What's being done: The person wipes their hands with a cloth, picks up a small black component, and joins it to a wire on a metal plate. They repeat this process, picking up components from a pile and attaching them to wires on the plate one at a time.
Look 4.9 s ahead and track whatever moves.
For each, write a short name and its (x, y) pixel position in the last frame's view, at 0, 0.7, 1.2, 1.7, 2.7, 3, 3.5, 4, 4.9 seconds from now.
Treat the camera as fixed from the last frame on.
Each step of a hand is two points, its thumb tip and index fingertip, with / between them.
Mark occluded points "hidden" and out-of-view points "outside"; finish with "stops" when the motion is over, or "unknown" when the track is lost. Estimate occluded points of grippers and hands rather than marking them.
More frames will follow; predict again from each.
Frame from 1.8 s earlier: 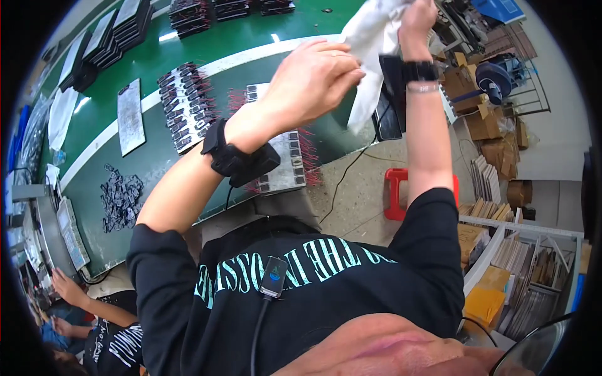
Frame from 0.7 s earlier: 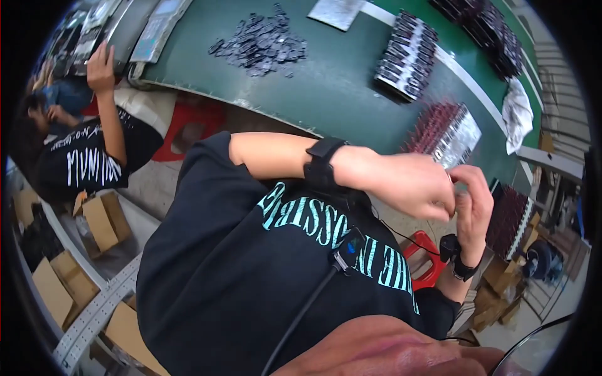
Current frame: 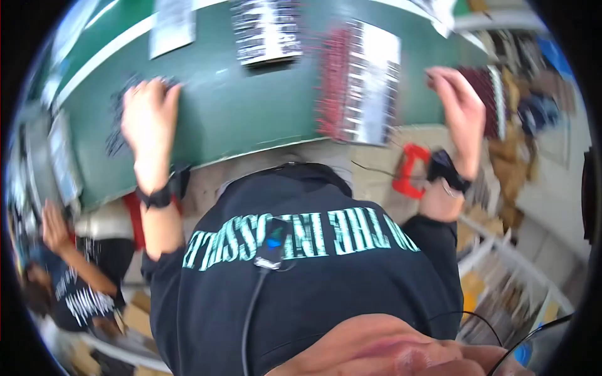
small black plastic housing: hidden hidden (312, 55) (326, 59) (329, 68) (330, 71) (338, 70) (351, 57) (381, 41)
small black component with red wires: hidden (400, 72) (399, 64) (370, 57) (335, 68) (333, 71) (339, 70) (353, 57) (381, 41)
left hand: (176, 88)/(164, 93) (265, 78)/(273, 51) (298, 48)/(300, 42) (313, 52)/(308, 54) (319, 60)/(316, 62) (320, 62)/(319, 64) (328, 58)/(327, 59) (344, 70)/(338, 63) (327, 98)/(324, 93)
right hand: (439, 81)/(430, 74) (398, 73)/(399, 64) (405, 63)/(399, 51) (380, 63)/(371, 51) (342, 66)/(340, 61) (342, 68)/(333, 60) (344, 70)/(335, 61) (364, 63)/(356, 46) (391, 45)/(389, 37)

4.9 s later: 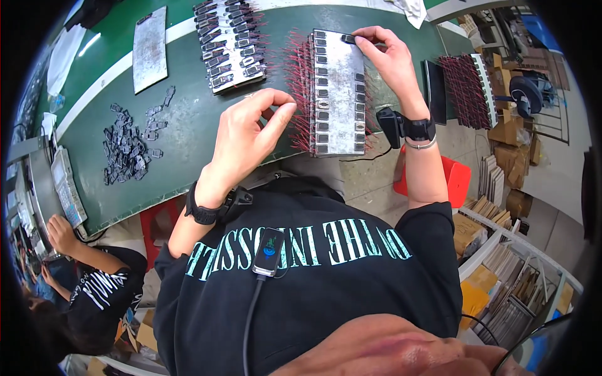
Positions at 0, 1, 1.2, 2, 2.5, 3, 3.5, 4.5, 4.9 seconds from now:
small black plastic housing: (348, 39) (320, 27) stops
small black plastic housing: hidden (160, 89) (153, 93) hidden hidden hidden hidden (240, 95) (232, 97)
small black component with red wires: (348, 39) (319, 28) stops
small black component with red wires: (359, 78) (341, 70) (341, 60) (338, 56) (330, 62) (346, 76) (342, 94) (247, 91) (239, 93)
left hand: (292, 110)/(289, 105) (161, 89)/(158, 85) (158, 97)/(156, 92) (170, 121)/(154, 127) (181, 108)/(176, 104) (176, 120)/(172, 114) (172, 120)/(171, 114) (231, 97)/(238, 83) (222, 101)/(228, 87)
right hand: (359, 41)/(358, 33) (345, 70)/(346, 58) (340, 65)/(342, 56) (335, 55)/(324, 43) (335, 61)/(323, 49) (345, 82)/(334, 67) (342, 101)/(332, 88) (252, 95)/(249, 85) (241, 98)/(242, 89)

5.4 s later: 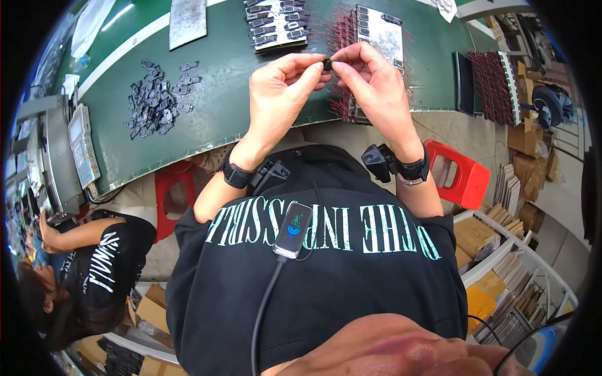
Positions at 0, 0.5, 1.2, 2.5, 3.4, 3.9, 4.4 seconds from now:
small black plastic housing: (326, 65) (329, 63) (426, 48) (398, 21) stops
small black plastic housing: hidden hidden (180, 61) (202, 57) (318, 46) (320, 56) (428, 55)
small black component with red wires: (328, 65) (331, 63) (426, 48) (397, 21) stops
small black component with red wires: hidden hidden (399, 69) (401, 67) (322, 48) (322, 57) (429, 56)
left hand: (319, 67)/(323, 56) (321, 65)/(326, 55) (177, 64)/(174, 60) (202, 63)/(195, 58) (320, 60)/(317, 38) (320, 70)/(315, 50) (194, 68)/(195, 57)
right hand: (337, 66)/(335, 61) (338, 65)/(333, 51) (431, 56)/(429, 48) (407, 66)/(407, 57) (336, 52)/(332, 44) (330, 61)/(324, 41) (433, 61)/(431, 50)

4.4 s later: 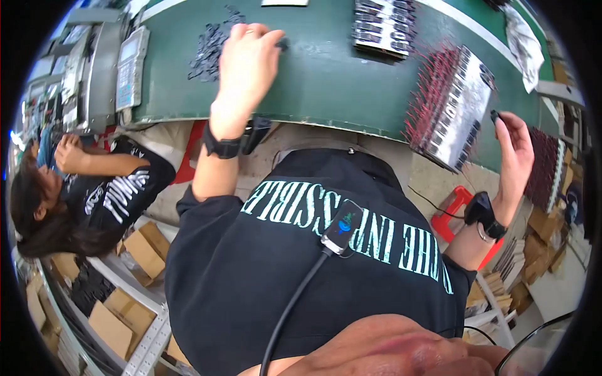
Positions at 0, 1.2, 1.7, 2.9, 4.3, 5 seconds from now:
small black plastic housing: (495, 117) (475, 77) stops
small black plastic housing: (281, 43) (380, 78) (405, 77) (383, 107) (419, 109) (477, 90)
small black component with red wires: (495, 117) (474, 77) stops
small black component with red wires: (465, 122) (465, 122) (474, 116) (415, 117) (418, 107) (475, 90)
left hand: (275, 47)/(279, 36) (363, 79)/(367, 65) (390, 82)/(397, 64) (376, 112)/(382, 97) (406, 103)/(412, 81) (395, 113)/(403, 103)
right hand: (496, 121)/(497, 110) (480, 113)/(481, 99) (472, 124)/(474, 111) (423, 116)/(422, 104) (418, 107)/(419, 90) (475, 92)/(476, 86)

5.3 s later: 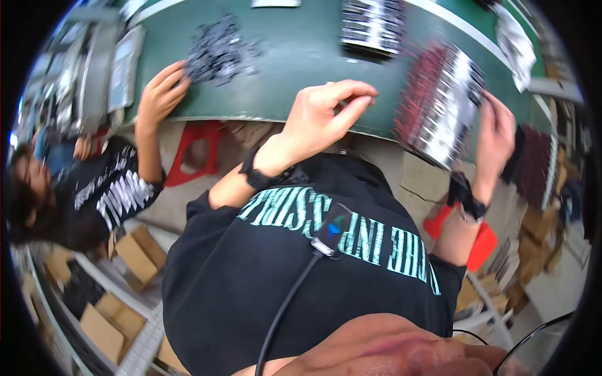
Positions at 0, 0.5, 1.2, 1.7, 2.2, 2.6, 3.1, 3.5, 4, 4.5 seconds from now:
small black plastic housing: hidden (255, 37) (413, 74) (411, 85) (420, 96) (458, 93) (454, 86) (469, 95) stops
small black plastic housing: hidden hidden (271, 36) (271, 36) (271, 36) (271, 36) (271, 36) (254, 36) (261, 31) (434, 71)
small black component with red wires: (460, 124) (457, 119) (423, 80) (416, 85) (424, 97) (459, 93) (454, 85) (468, 95) stops
small black component with red wires: (456, 129) (456, 129) (456, 129) (456, 129) (456, 129) (456, 129) (456, 129) (461, 122) (463, 118) (430, 89)
left hand: (365, 103)/(372, 93) (253, 49)/(258, 40) (406, 72)/(412, 62) (404, 83)/(411, 79) (413, 93)/(416, 89) (397, 87)/(405, 83) (374, 82)/(382, 78) (252, 45)/(249, 36) (266, 35)/(266, 24) (415, 62)/(420, 56)
right hand: (488, 104)/(487, 93) (464, 124)/(464, 114) (425, 92)/(427, 80) (426, 93)/(427, 84) (431, 98)/(435, 84) (464, 99)/(465, 94) (461, 96)/(463, 87) (466, 127)/(467, 121) (468, 128)/(470, 122) (430, 100)/(429, 83)

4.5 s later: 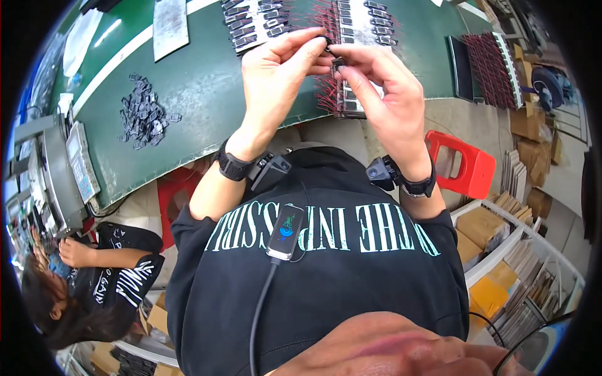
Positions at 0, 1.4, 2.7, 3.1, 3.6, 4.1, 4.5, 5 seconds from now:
small black plastic housing: (327, 45) (348, 63) (362, 67) (360, 71) (360, 73) (352, 69) (358, 75) (362, 80)
small black component with red wires: (339, 63) (350, 63) (366, 66) (359, 69) (357, 69) (352, 66) (355, 71) (359, 75)
left hand: (317, 41)/(322, 31) (337, 60)/(342, 55) (344, 60)/(345, 57) (346, 65)/(349, 62) (349, 70)/(350, 66) (341, 65)/(343, 62) (346, 71)/(345, 66) (349, 75)/(351, 71)
right hand: (349, 72)/(340, 55) (363, 72)/(360, 58) (377, 74)/(375, 59) (369, 72)/(365, 64) (363, 72)/(360, 66) (362, 68)/(362, 62) (362, 73)/(363, 68) (366, 74)/(363, 64)

